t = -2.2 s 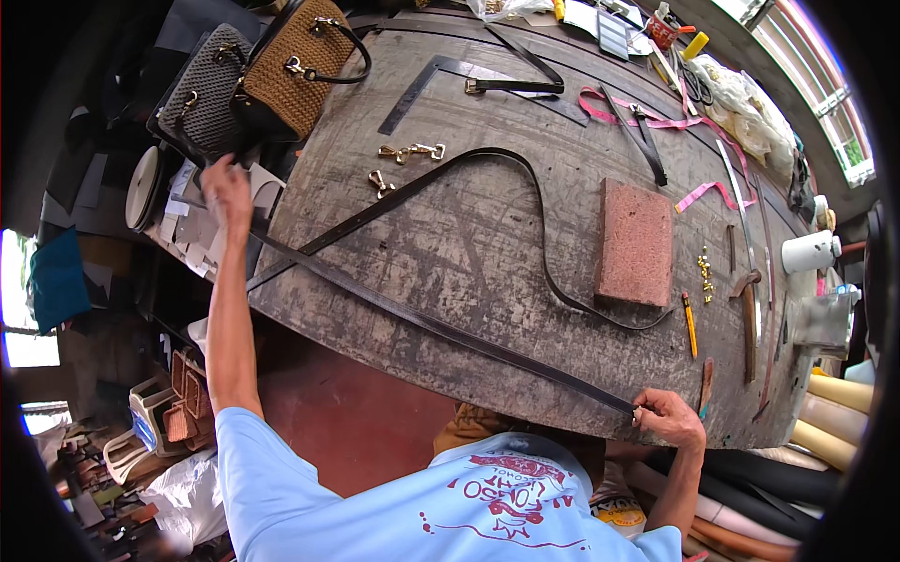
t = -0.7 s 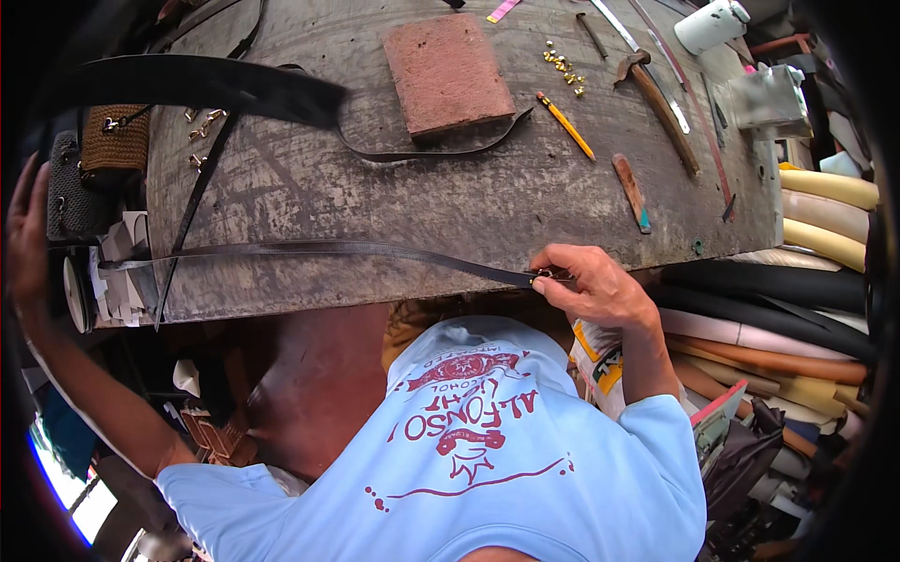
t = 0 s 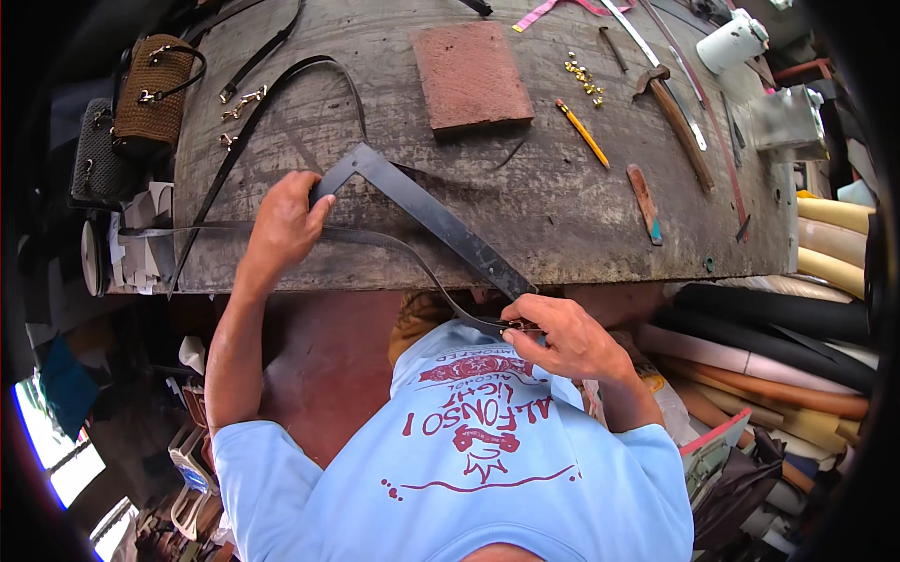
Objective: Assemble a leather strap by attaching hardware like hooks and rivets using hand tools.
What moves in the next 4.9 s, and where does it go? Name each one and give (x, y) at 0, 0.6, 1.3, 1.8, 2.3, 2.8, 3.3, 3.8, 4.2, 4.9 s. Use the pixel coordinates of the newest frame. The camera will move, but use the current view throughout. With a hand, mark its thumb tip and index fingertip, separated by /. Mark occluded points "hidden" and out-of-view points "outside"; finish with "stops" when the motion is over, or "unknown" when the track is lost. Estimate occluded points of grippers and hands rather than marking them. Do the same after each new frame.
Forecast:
black leather strap with snap hook: (359, 236) (324, 234) (363, 235) (380, 232) (373, 228) (360, 225) (369, 225) (364, 228) (357, 230) (353, 227)
black L-shaped metal square: (380, 169) (355, 150) (405, 144) stops
small brass rivet cap: hidden hidden hidden hidden hidden hidden hidden hidden (586, 80) (527, 227)
left hand: (329, 197)/(316, 178) (310, 177)/(302, 162) (359, 172)/(349, 149) (364, 237)/(347, 229) (314, 219)/(298, 213) (497, 254)/(510, 231) (506, 249)/(513, 232) stops
right hand: (512, 339)/(511, 320) (512, 333)/(511, 314) (517, 327)/(517, 308) (531, 256)/(536, 245) (533, 242)/(536, 234) (529, 242)/(532, 227) (536, 250)/(540, 235) (606, 168)/(608, 160) (588, 87)/(590, 84) (544, 222)/(544, 216)

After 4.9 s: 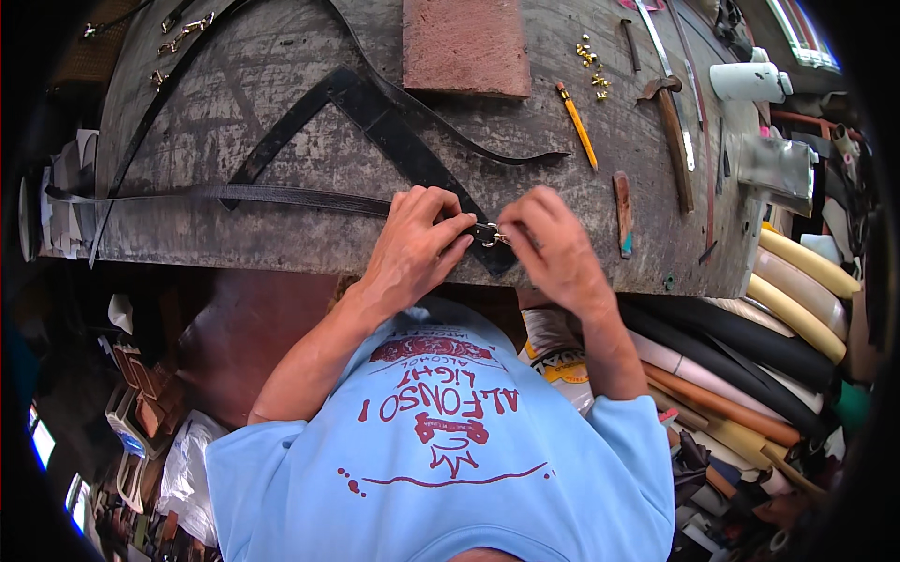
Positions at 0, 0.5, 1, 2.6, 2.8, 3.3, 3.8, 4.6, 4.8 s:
wooden-handled hammer: (674, 136) (674, 136) (674, 136) (673, 141) (596, 245) (579, 250) (570, 258) (534, 260) (549, 255)
small brass rivet cap: (501, 226) (475, 229) stops
left hand: (465, 240)/(477, 219) (470, 239)/(480, 217) (470, 237)/(480, 217) (480, 279)/(493, 235) (489, 282)/(498, 232) (490, 273)/(495, 224) (498, 278)/(501, 226) (501, 283)/(510, 226) (498, 281)/(510, 226)
right hand: (516, 217)/(518, 210) (495, 234)/(494, 226) (494, 222)/(499, 211) (673, 153)/(681, 136) (596, 259)/(603, 220) (572, 266)/(582, 226) (564, 274)/(573, 234) (537, 274)/(534, 238) (543, 272)/(542, 235)

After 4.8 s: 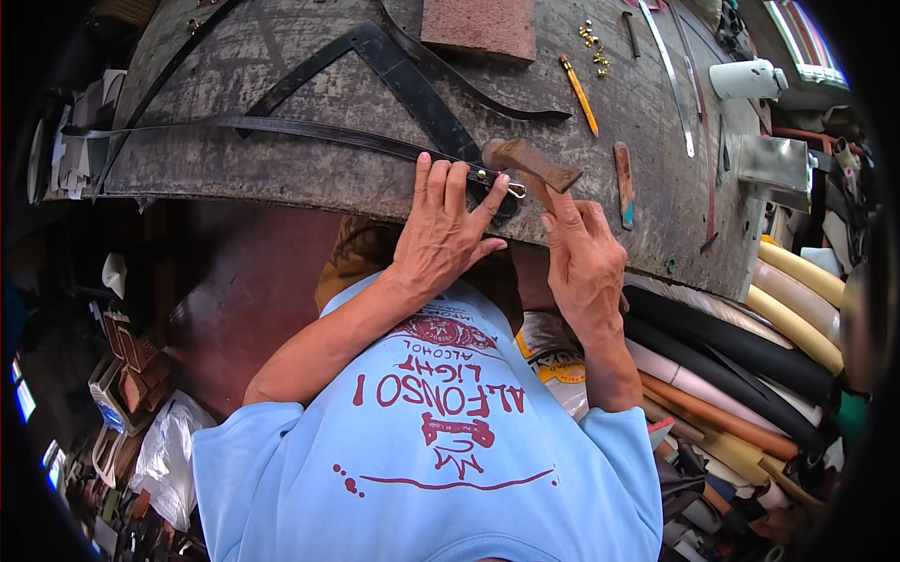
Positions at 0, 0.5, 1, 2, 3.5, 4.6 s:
black leather strap with snap hook: (307, 129) (308, 129) (308, 129) hidden (305, 134) (282, 195)
wooden-handled hammer: (551, 204) (539, 209) (537, 208) (555, 213) (586, 213) (586, 196)
right hand: (545, 223)/(545, 174) (539, 226)/(539, 179) (537, 227)/(531, 180) (545, 230)/(548, 183) (580, 218)/(599, 184) (496, 166)/(473, 140)

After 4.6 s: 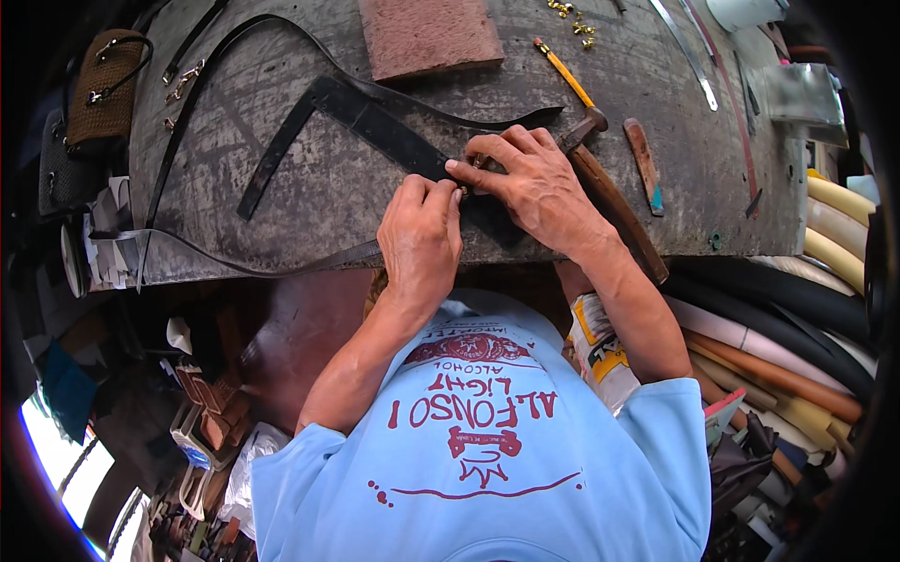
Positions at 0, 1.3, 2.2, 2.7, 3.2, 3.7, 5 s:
black leather strap with snap hook: (295, 268) (305, 277) (298, 282) (289, 283) (295, 284) (288, 288) (276, 325)
steel rivet setter rod: (619, 4) (565, 90) (474, 170) (462, 164) (432, 175) (408, 150) (481, 166)
left hand: (458, 195)/(454, 190) (459, 198)/(455, 194) (471, 194)/(480, 157) (463, 176)/(474, 162) (457, 181)/(454, 165) (436, 162)/(440, 146) (472, 177)/(486, 158)
right hand: (495, 186)/(463, 166) (569, 81)/(577, 38) (495, 186)/(476, 154) (497, 216)/(508, 184) (468, 224)/(474, 199) (463, 234)/(466, 198) (482, 233)/(484, 195)

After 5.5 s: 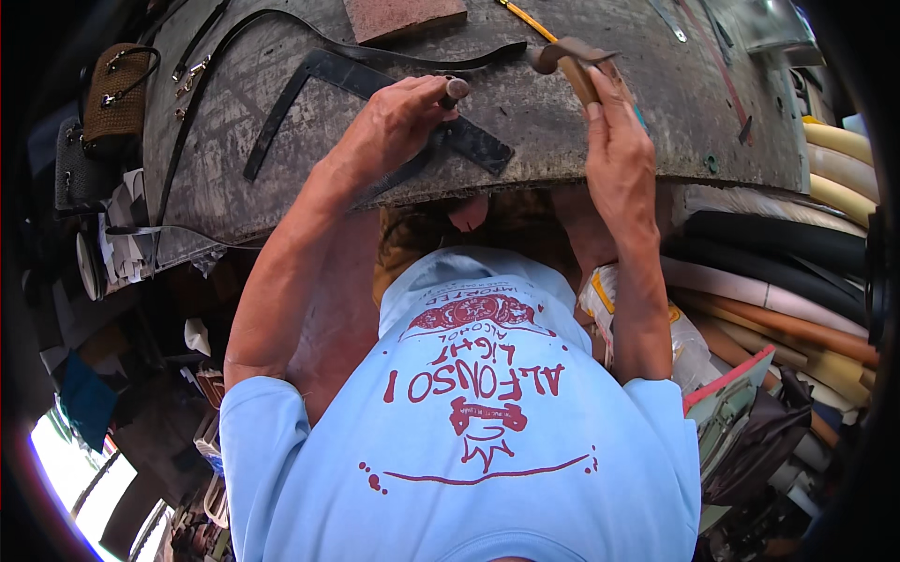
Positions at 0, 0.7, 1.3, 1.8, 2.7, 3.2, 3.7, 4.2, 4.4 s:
black leather strap with snap hook: (257, 247) (257, 247) (257, 247) (257, 247) (257, 247) (257, 247) (257, 247) (285, 221) (291, 229)
wooden-handled hammer: (586, 93) (598, 81) (633, 75) (606, 72) (514, 77) (497, 72) (662, 77) (649, 74) (649, 74)
steel rivet setter rod: (451, 97) (451, 94) (448, 97) (418, 77) (448, 94) (449, 96) (340, 75) (346, 88) (346, 88)
small brass rivet cap: hidden hidden hidden hidden hidden hidden (447, 118) (465, 133) (472, 140)
left hand: (449, 110)/(461, 97) (445, 108)/(456, 94) (442, 113)/(456, 95) (437, 101)/(440, 93) (454, 112)/(454, 92) (453, 113)/(458, 95) (357, 79)/(356, 77) (444, 148)/(435, 119) (453, 158)/(450, 131)
right hand: (587, 111)/(593, 73) (598, 108)/(605, 38) (605, 122)/(620, 40) (617, 104)/(621, 41) (529, 118)/(519, 49) (554, 108)/(536, 44) (645, 65)/(646, 39) (480, 116)/(457, 93) (494, 138)/(486, 118)

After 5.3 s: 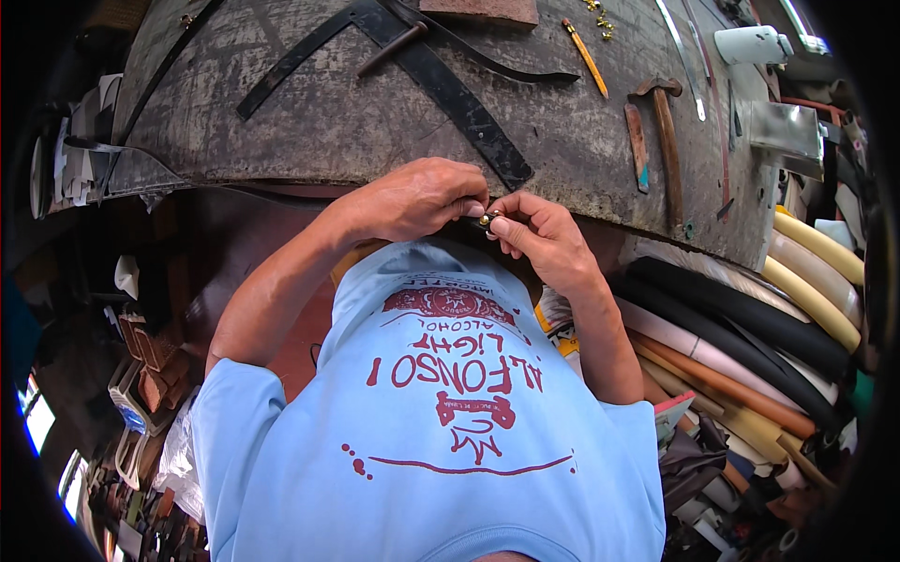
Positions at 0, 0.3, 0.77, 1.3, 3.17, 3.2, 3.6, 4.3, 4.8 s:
black leather strap with snap hook: (288, 200) (287, 196) (274, 218) (283, 212) (260, 192) (264, 187) (268, 183) (250, 199) (260, 202)
small brass rivet cap: (484, 219) (485, 213) (489, 189) (498, 183) hidden hidden hidden hidden hidden
left hand: (481, 209)/(476, 202) (480, 218)/(477, 207) (481, 178)/(483, 171) (490, 177)/(491, 171) (494, 138)/(504, 124) (492, 138)/(503, 125) (486, 134)/(497, 120) (507, 141)/(512, 122) (508, 138)/(518, 128)
right hand: (494, 223)/(490, 220) (498, 214)/(487, 216) (515, 202)/(501, 194) (519, 189)/(513, 185) (534, 137)/(534, 121) (533, 138)/(533, 121) (529, 134)/(530, 116) (523, 143)/(528, 133) (527, 144)/(532, 135)

